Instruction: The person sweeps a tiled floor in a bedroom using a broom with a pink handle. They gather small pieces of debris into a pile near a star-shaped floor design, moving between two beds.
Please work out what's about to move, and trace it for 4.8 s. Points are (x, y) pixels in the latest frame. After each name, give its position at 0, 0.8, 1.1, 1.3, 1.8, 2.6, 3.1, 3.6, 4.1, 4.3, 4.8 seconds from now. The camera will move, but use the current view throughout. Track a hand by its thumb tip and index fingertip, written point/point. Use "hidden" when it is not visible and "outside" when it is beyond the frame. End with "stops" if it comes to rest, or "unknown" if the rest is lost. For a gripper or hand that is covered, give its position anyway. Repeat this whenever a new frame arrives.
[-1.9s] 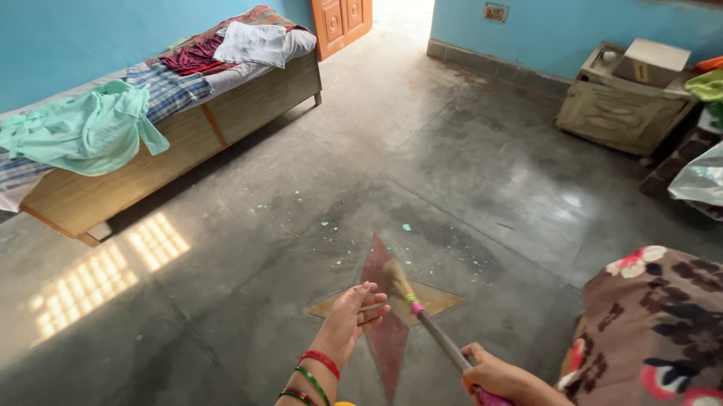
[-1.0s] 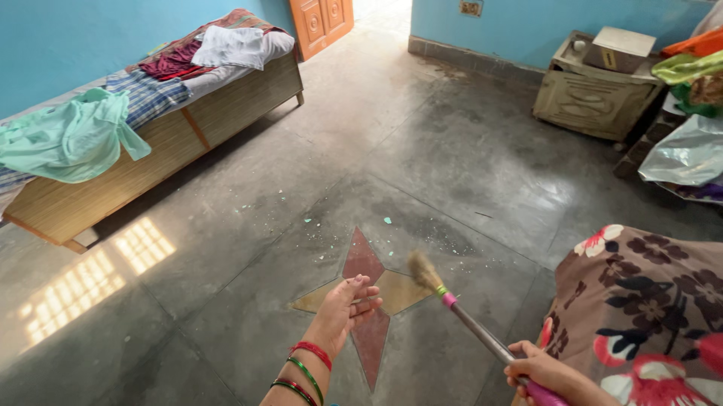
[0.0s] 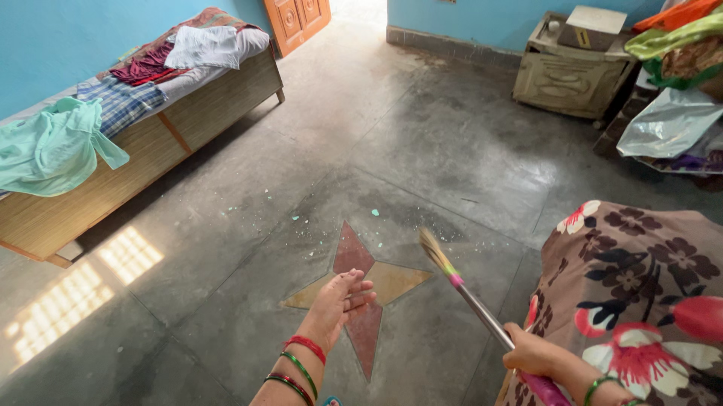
grass broom with pink handle: (483, 314) (481, 331) (448, 332) (442, 359) (425, 299) (400, 274) (405, 261) (390, 277) (368, 272) (372, 277) (403, 266)
left hand: (351, 272)/(361, 276) (318, 282)/(330, 283) (316, 270)/(329, 272) (313, 263)/(324, 266) (283, 249)/(295, 251) (286, 186)/(299, 192) (278, 178)/(291, 185) (270, 180)/(283, 188) (246, 172)/(261, 177) (248, 170)/(262, 176) (277, 172)/(291, 178)
right hand: (510, 361)/(502, 332) (519, 339)/(527, 343) (501, 363)/(505, 347) (498, 370)/(497, 355) (470, 321)/(473, 307) (444, 293)/(447, 281) (443, 279)/(444, 266) (429, 286)/(430, 273) (406, 282)/(408, 269) (405, 286)/(405, 273) (440, 282)/(451, 273)

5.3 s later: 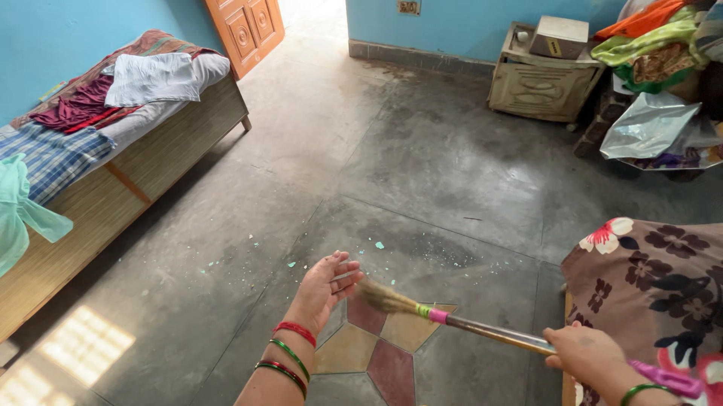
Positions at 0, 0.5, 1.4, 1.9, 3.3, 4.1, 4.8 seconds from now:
grass broom with pink handle: (495, 333) (528, 315) (505, 335) (502, 298) (485, 322) (484, 321) (507, 332)
left hand: (335, 254)/(347, 256) (342, 255)/(352, 259) (347, 255)/(358, 258) (350, 256)/(361, 259) (349, 264)/(358, 268) (355, 263)/(366, 267) (373, 262)/(383, 268)
right hand: (549, 362)/(555, 344) (587, 350)/(596, 338) (557, 351)/(564, 336) (514, 331)/(521, 341) (473, 313)/(478, 319) (477, 320)/(483, 325) (495, 334)/(500, 338)

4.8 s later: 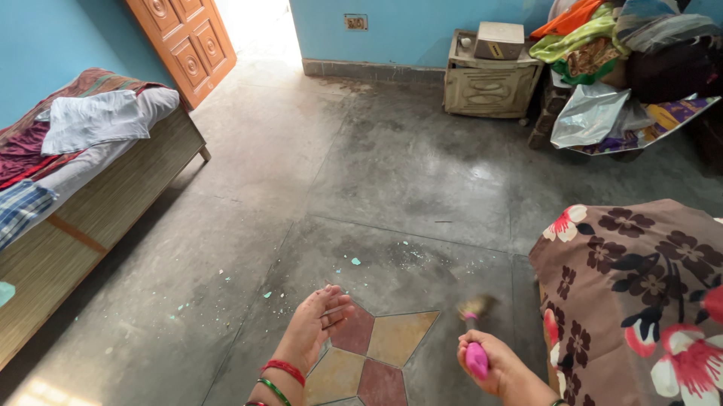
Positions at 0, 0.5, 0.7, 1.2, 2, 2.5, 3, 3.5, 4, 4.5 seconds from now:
grass broom with pink handle: (472, 332) (499, 328) (504, 331) (550, 326) (449, 370) (500, 331) (510, 325) (492, 342) (480, 344) (374, 385)
left hand: (326, 288)/(338, 291) (330, 289)/(342, 292) (339, 293)/(351, 295) (397, 325)/(405, 320) (366, 401)/(371, 392) (380, 388)/(385, 379) (379, 383)/(385, 375) (374, 399)/(380, 387) outside/(371, 400) outside
right hand: (462, 336)/(466, 340) (485, 328)/(488, 332) (485, 333)/(489, 336) (531, 337)/(533, 339) (471, 370)/(476, 380) (506, 360)/(510, 350) (501, 338)/(502, 342) (488, 338)/(488, 343) (474, 345)/(473, 348) (387, 397)/(389, 400)

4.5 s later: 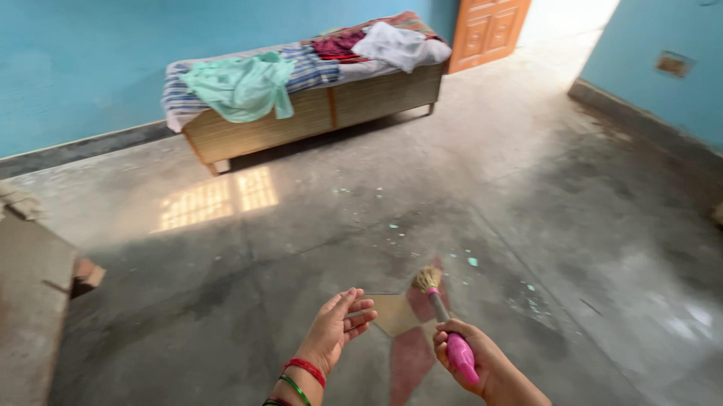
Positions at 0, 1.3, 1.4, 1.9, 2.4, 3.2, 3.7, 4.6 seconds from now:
grass broom with pink handle: (441, 311) (303, 243) (309, 233) (289, 200) (308, 215) (274, 211) (312, 228) (283, 206)
left hand: (350, 290)/(361, 293) (194, 242)/(211, 247) (194, 228)/(211, 235) (201, 203)/(215, 211) (192, 189)/(206, 199) (168, 182)/(184, 193) (178, 179)/(191, 191) (181, 174)/(195, 186)
right hand: (443, 325)/(441, 330) (313, 249)/(314, 252) (312, 240)/(313, 244) (294, 213)/(295, 216) (300, 230)/(302, 233) (276, 224)/(274, 227) (293, 239)/(298, 242) (272, 221)/(273, 224)

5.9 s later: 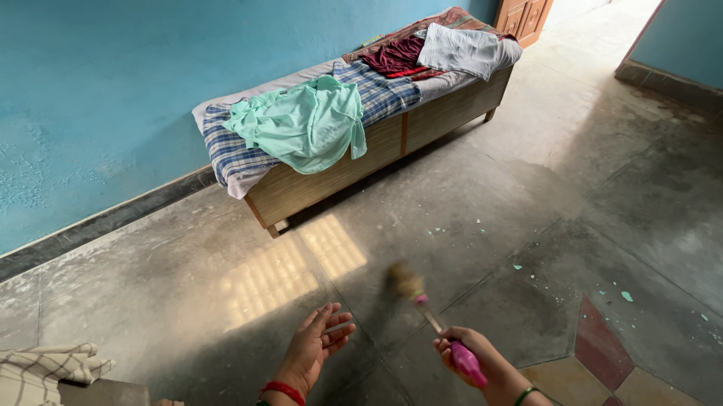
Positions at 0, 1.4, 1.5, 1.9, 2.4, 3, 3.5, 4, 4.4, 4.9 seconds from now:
grass broom with pink handle: (433, 319) (417, 283) (429, 283) (471, 256) (462, 267) (450, 265) (458, 233) (415, 244) (425, 222) (421, 233)
left hand: (327, 304)/(339, 308) (350, 278)/(361, 285) (354, 275)/(365, 282) (364, 275)/(374, 282) (385, 259)/(393, 267) (399, 252)/(406, 259) (378, 229)/(386, 238) (346, 211)/(357, 220) (342, 207)/(353, 217) (334, 204)/(345, 216)
right hand: (444, 331)/(441, 337) (439, 291)/(438, 299) (446, 290)/(446, 297) (463, 278)/(463, 280) (477, 279)/(476, 285) (473, 270)/(471, 279) (456, 252)/(457, 256) (435, 250)/(433, 255) (422, 243)/(428, 241) (427, 245)/(426, 249)

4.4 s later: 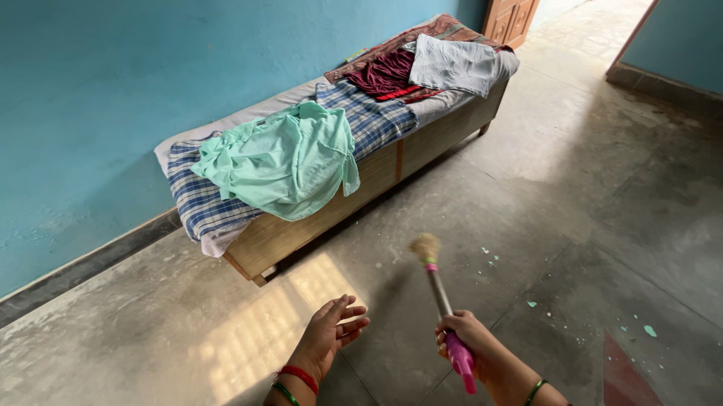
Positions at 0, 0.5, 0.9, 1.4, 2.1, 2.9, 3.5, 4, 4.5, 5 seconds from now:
grass broom with pink handle: (441, 297) (435, 303) (416, 296) (427, 295) (417, 283) (427, 247) (367, 251) (410, 228) (377, 232) (408, 199)
left hand: (343, 295)/(356, 301) (334, 291)/(346, 298) (349, 284)/(362, 292) (332, 287)/(344, 296) (340, 259)/(351, 267) (357, 224)/(365, 234) (333, 193)/(341, 202) (321, 185)/(329, 197) (316, 178)/(326, 189) (309, 175)/(315, 188)
right hand: (440, 325)/(445, 319) (443, 319)/(442, 323) (426, 321)/(427, 316) (426, 317)/(428, 317) (426, 300)/(426, 306) (437, 262)/(436, 268) (394, 263)/(389, 261) (419, 255)/(424, 248) (397, 244)/(397, 242) (407, 215)/(410, 216)

